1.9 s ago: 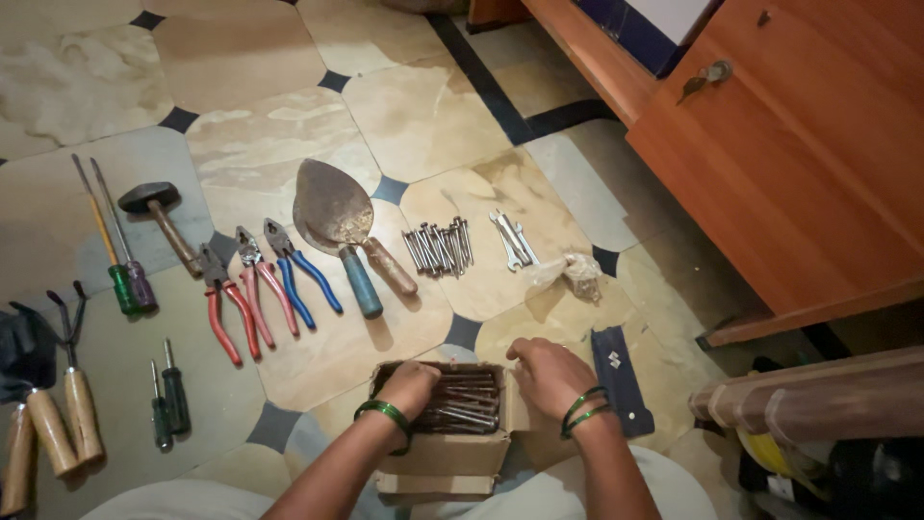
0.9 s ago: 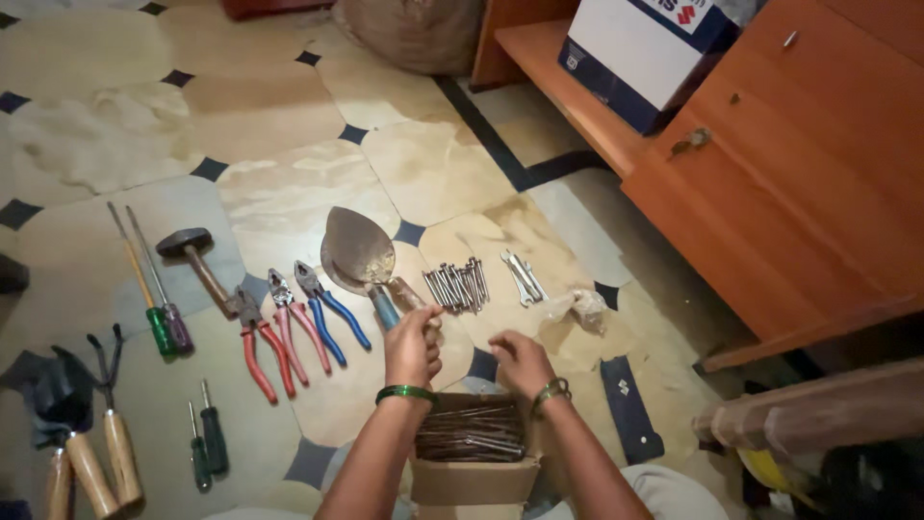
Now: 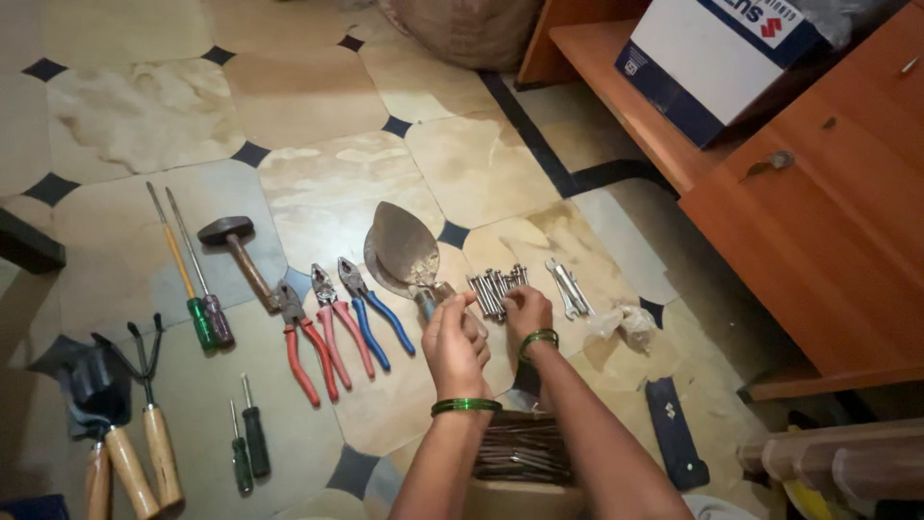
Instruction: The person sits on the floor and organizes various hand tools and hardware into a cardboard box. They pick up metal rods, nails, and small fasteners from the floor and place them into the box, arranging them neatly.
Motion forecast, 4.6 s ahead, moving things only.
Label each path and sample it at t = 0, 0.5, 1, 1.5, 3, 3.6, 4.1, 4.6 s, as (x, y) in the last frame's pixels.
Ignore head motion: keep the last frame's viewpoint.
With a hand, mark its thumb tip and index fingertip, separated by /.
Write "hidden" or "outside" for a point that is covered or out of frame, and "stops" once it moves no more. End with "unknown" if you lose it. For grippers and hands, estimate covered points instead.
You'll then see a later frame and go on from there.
bunch of long steel nails: hidden hidden (499, 297) (500, 325) (531, 386) (516, 456) (554, 448) (554, 406)
left hand: (456, 298)/(474, 297) (450, 298)/(466, 297) (445, 297)/(461, 295) (474, 313)/(480, 318) (527, 374)/(529, 363) (507, 391)/(498, 398) (539, 474)/(522, 462) (552, 427)/(550, 437)
right hand: (505, 300)/(508, 296) (493, 306)/(501, 308) (491, 311)/(501, 304) (510, 326)/(510, 325) (563, 418)/(562, 407) (547, 478)/(545, 465) (563, 456)/(558, 453) (557, 412)/(555, 383)

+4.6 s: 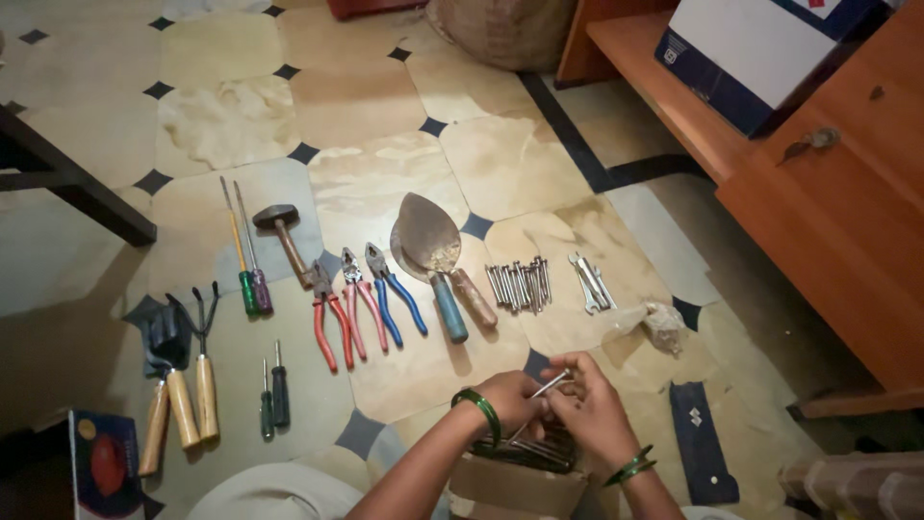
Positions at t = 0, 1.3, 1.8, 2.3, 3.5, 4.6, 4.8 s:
small cardboard box of nails: (520, 462) (520, 462) (520, 462) (510, 460) (513, 441) stops
bunch of long steel nails: (549, 386) (508, 415) (494, 421) hidden hidden hidden hidden
bunch of long steel nails: hidden hidden hidden hidden hidden (503, 287) (513, 331)
left hand: (545, 406)/(545, 417) (494, 322)/(462, 300) (483, 308)/(460, 295) (487, 369)/(465, 385) (506, 365)/(470, 378) (498, 323)/(487, 340) (517, 307)/(524, 337)
right hand: (548, 390)/(550, 362) (535, 421)/(532, 415) (513, 425)/(511, 410) (578, 400)/(597, 428) (561, 378)/(574, 411) (506, 302)/(507, 295) (515, 351)/(516, 334)

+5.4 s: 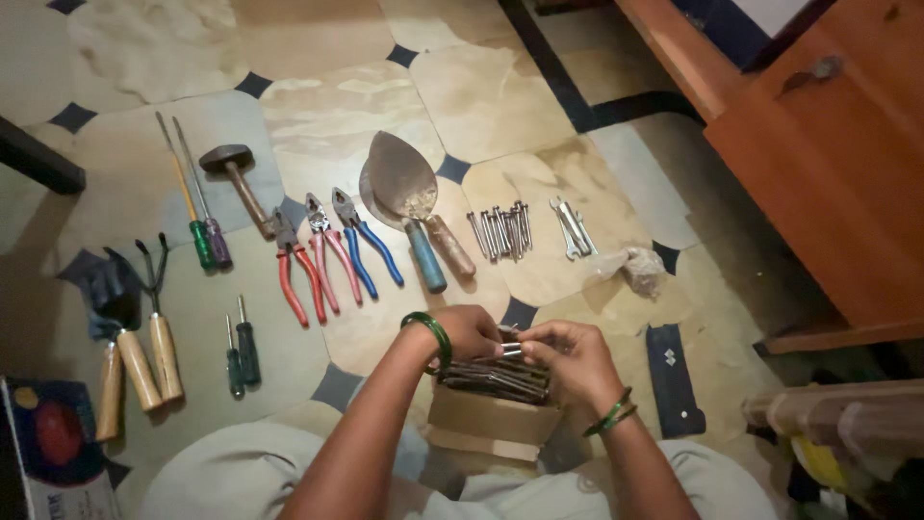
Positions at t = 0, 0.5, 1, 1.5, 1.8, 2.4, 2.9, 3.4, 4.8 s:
bunch of long steel nails: (510, 347) (460, 356) (463, 357) (466, 355) hidden hidden hidden hidden hidden
left hand: (497, 354)/(493, 350) (457, 289)/(446, 297) (451, 282)/(434, 292) (464, 303)/(448, 305) (485, 315)/(469, 308) (537, 389)/(544, 362) (773, 506)/(719, 426) (695, 373)/(629, 320) (480, 338)/(464, 328)
right hand: (527, 344)/(521, 337) (479, 364)/(481, 358) (490, 367)/(489, 361) (482, 354)/(491, 361) (485, 350)/(486, 349) (547, 387)/(538, 350) (614, 405)/(571, 356) (707, 402)/(643, 357) (531, 370)/(522, 362)

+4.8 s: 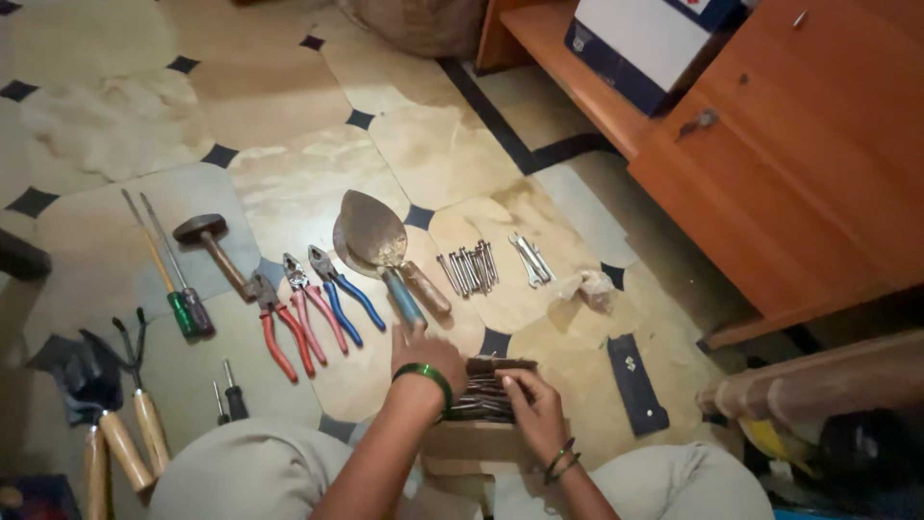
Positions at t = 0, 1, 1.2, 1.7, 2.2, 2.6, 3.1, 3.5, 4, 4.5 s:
bunch of long steel nails: hidden (445, 271) (446, 273) (467, 309) (484, 322) (472, 409) (464, 391) (464, 389) hidden hidden
left hand: (461, 354)/(446, 350) (438, 310)/(427, 321) (437, 313)/(427, 323) (438, 310)/(425, 325) (442, 320)/(426, 329) (432, 325)/(424, 329) (434, 324)/(425, 334) (433, 323)/(426, 335) (435, 330)/(428, 339) (452, 291)/(438, 266)
right hand: (506, 380)/(498, 376) (456, 308)/(453, 296) (455, 303)/(448, 293) (471, 330)/(479, 320) (499, 340)/(502, 329) (500, 426)/(495, 401) (490, 403)/(485, 387) (498, 380)/(488, 375) (501, 386)/(493, 378) (507, 323)/(508, 311)

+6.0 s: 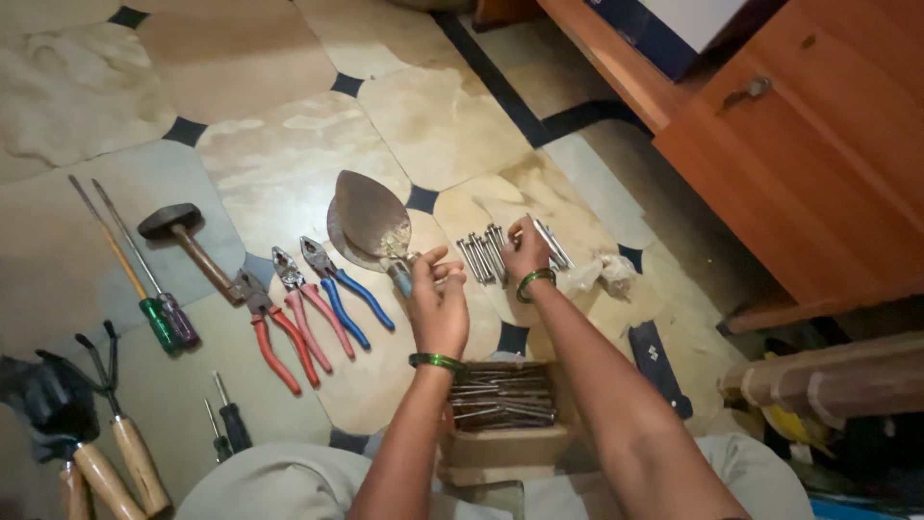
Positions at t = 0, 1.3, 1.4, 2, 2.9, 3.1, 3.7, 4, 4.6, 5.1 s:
bunch of long steel nails: (510, 243) (548, 379) (544, 379) (535, 390) hidden hidden hidden hidden hidden hidden
left hand: (456, 271)/(444, 250) (527, 383)/(521, 381) (517, 383)/(506, 379) (515, 386)/(514, 395) (524, 392)/(502, 392) (535, 385)/(529, 391) (543, 424)/(515, 403) (561, 397)/(543, 404) (428, 269)/(446, 267) (432, 261)/(451, 259)
right hand: (510, 244)/(513, 233) (572, 389)/(569, 371) (576, 384)/(572, 366) (582, 365)/(575, 353) (576, 366)/(568, 358) (575, 366)/(567, 358) (573, 365)/(567, 357) (574, 364)/(567, 357) (509, 286)/(510, 280) (487, 263)/(491, 256)

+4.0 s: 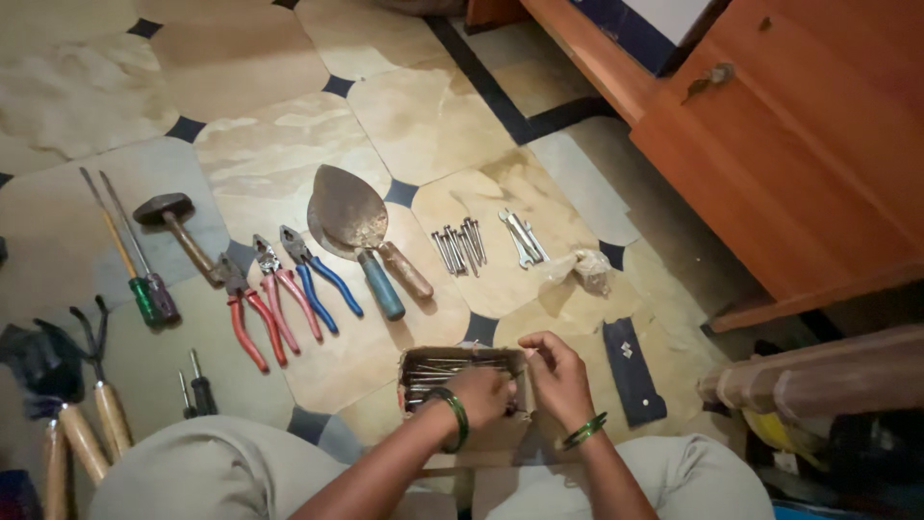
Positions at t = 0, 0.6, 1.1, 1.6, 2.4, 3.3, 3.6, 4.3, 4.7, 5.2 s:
bunch of long steel nails: hidden (474, 244) (469, 241) (464, 262) (457, 289) (444, 395) (445, 388) hidden hidden hidden
left hand: (514, 384)/(500, 391) (382, 255)/(401, 254) (385, 248)/(405, 246) (384, 247)/(404, 245) (370, 247)/(392, 245) (378, 255)/(395, 253) (387, 255)/(405, 256) (400, 263)/(412, 264) (383, 252)/(397, 250) (388, 245)/(402, 243)
right hand: (529, 352)/(523, 345) (476, 278)/(478, 272) (462, 259)/(467, 252) (467, 272)/(468, 263) (468, 305)/(460, 302) (479, 394)/(473, 386) (479, 396)/(473, 391) (478, 356)/(469, 351) (445, 260)/(446, 250) (443, 265)/(457, 245)

